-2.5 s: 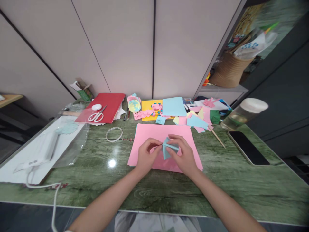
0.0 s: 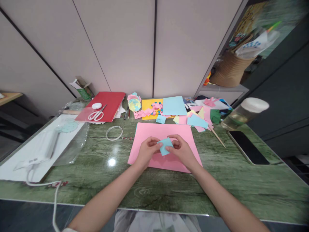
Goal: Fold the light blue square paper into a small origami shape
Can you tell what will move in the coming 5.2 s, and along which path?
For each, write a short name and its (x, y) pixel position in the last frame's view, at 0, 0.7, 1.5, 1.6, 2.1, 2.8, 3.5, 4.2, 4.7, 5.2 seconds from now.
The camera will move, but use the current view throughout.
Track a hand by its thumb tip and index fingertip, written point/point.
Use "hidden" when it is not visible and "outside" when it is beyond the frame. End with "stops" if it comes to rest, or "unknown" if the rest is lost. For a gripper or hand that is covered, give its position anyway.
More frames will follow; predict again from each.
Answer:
light blue folded origami paper: (165, 146) (163, 141) (163, 143) (163, 144) (165, 142) (166, 147) (164, 145) (164, 145) (167, 151) (168, 154)
left hand: (163, 144)/(159, 142) (157, 140)/(156, 137) (159, 141)/(157, 139) (160, 142)/(158, 140) (159, 142)/(157, 140) (164, 146)/(161, 143) (157, 141)/(156, 138) (160, 142)/(161, 143) (165, 147)/(164, 140) (166, 148)/(164, 140)
right hand: (167, 148)/(168, 138) (169, 147)/(169, 138) (170, 145)/(167, 139) (167, 147)/(166, 145) (171, 143)/(170, 147) (167, 147)/(168, 148) (167, 146)/(168, 150) stops

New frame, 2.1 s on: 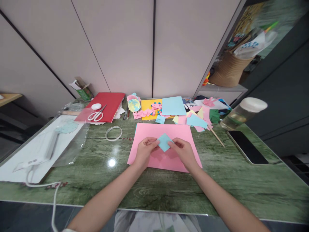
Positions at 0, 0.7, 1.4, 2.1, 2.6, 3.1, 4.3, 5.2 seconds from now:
light blue folded origami paper: (164, 142) (165, 147) (164, 145) (164, 145) (166, 151) (168, 154) stops
left hand: (159, 142)/(156, 141) (164, 146)/(160, 143) (156, 141)/(156, 138) (160, 143)/(160, 143) (164, 148)/(163, 140) (165, 148)/(163, 140) (163, 146)/(162, 149) (164, 148)/(160, 147)
right hand: (170, 143)/(169, 147) (166, 147)/(167, 148) (167, 146)/(167, 150) (165, 149)/(169, 151) (169, 145)/(170, 147) (168, 145)/(169, 149) (166, 148)/(168, 150) (165, 148)/(169, 153)

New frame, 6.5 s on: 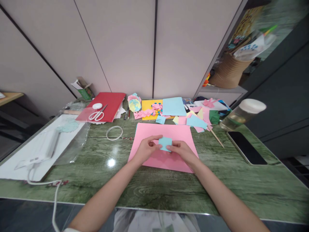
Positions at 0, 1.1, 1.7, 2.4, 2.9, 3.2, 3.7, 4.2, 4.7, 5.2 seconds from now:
light blue folded origami paper: (165, 144) (162, 146) (161, 147) (159, 151) (163, 147) (164, 147) (167, 150) stops
left hand: (162, 146)/(163, 137) (158, 140)/(158, 143) (158, 141)/(159, 142) (158, 143)/(155, 145) (160, 140)/(163, 142) (165, 147)/(165, 142) (165, 148)/(164, 142) (163, 146)/(162, 140) stops
right hand: (168, 146)/(168, 151) (165, 151)/(168, 154) (168, 147)/(167, 140) (166, 151)/(163, 152) (167, 147)/(167, 146) (167, 146)/(169, 146) (168, 145)/(170, 143) (166, 147)/(168, 146) (168, 145)/(170, 149) (170, 143)/(171, 148)

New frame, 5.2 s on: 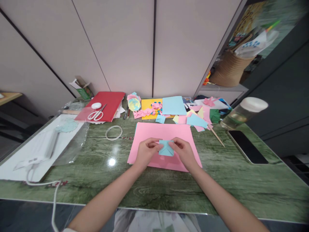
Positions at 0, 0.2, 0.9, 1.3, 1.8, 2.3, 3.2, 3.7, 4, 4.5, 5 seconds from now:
light blue folded origami paper: (166, 148) (166, 148) (167, 148) (167, 149) (167, 150) (167, 149) (168, 146) (170, 146) (170, 145) stops

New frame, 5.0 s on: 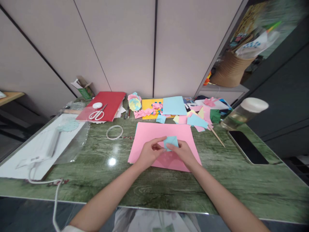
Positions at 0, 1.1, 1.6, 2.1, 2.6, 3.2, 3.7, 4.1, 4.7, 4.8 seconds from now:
light blue folded origami paper: (170, 143) (165, 145) (165, 146) (164, 150) stops
left hand: (166, 150)/(166, 138) (164, 145)/(162, 136) (163, 145)/(163, 136) (166, 149)/(167, 141) (166, 148)/(168, 141) (164, 145)/(164, 141) (164, 145)/(164, 141) (160, 144)/(160, 142) (166, 148)/(164, 143) (165, 147)/(163, 142)
right hand: (168, 144)/(167, 146) (168, 145)/(167, 138) (168, 144)/(167, 140) (169, 143)/(169, 146) (167, 146)/(169, 150) (169, 143)/(171, 149) (169, 143)/(169, 144) (168, 144)/(168, 145) (168, 144)/(168, 144) (167, 145)/(167, 142)

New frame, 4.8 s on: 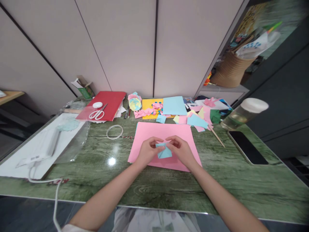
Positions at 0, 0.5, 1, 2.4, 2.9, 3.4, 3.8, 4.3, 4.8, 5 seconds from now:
light blue folded origami paper: (164, 151) (165, 148) (166, 149) (166, 142) (164, 138) (163, 137) (164, 138) (167, 146) stops
left hand: (165, 147)/(163, 142) (164, 147)/(164, 140) (166, 148)/(166, 143) (160, 142)/(159, 143) (158, 140)/(157, 141) (157, 139)/(156, 140) (158, 140)/(158, 141) (161, 143)/(162, 144) (168, 153)/(166, 147) (167, 153)/(166, 148)
right hand: (167, 144)/(167, 142) (166, 145)/(166, 147) (169, 143)/(168, 148) (165, 146)/(166, 151) (165, 147)/(164, 150) (166, 148)/(165, 151) (166, 146)/(168, 150) (168, 147)/(165, 144) (166, 147)/(169, 149) (168, 146)/(171, 149)

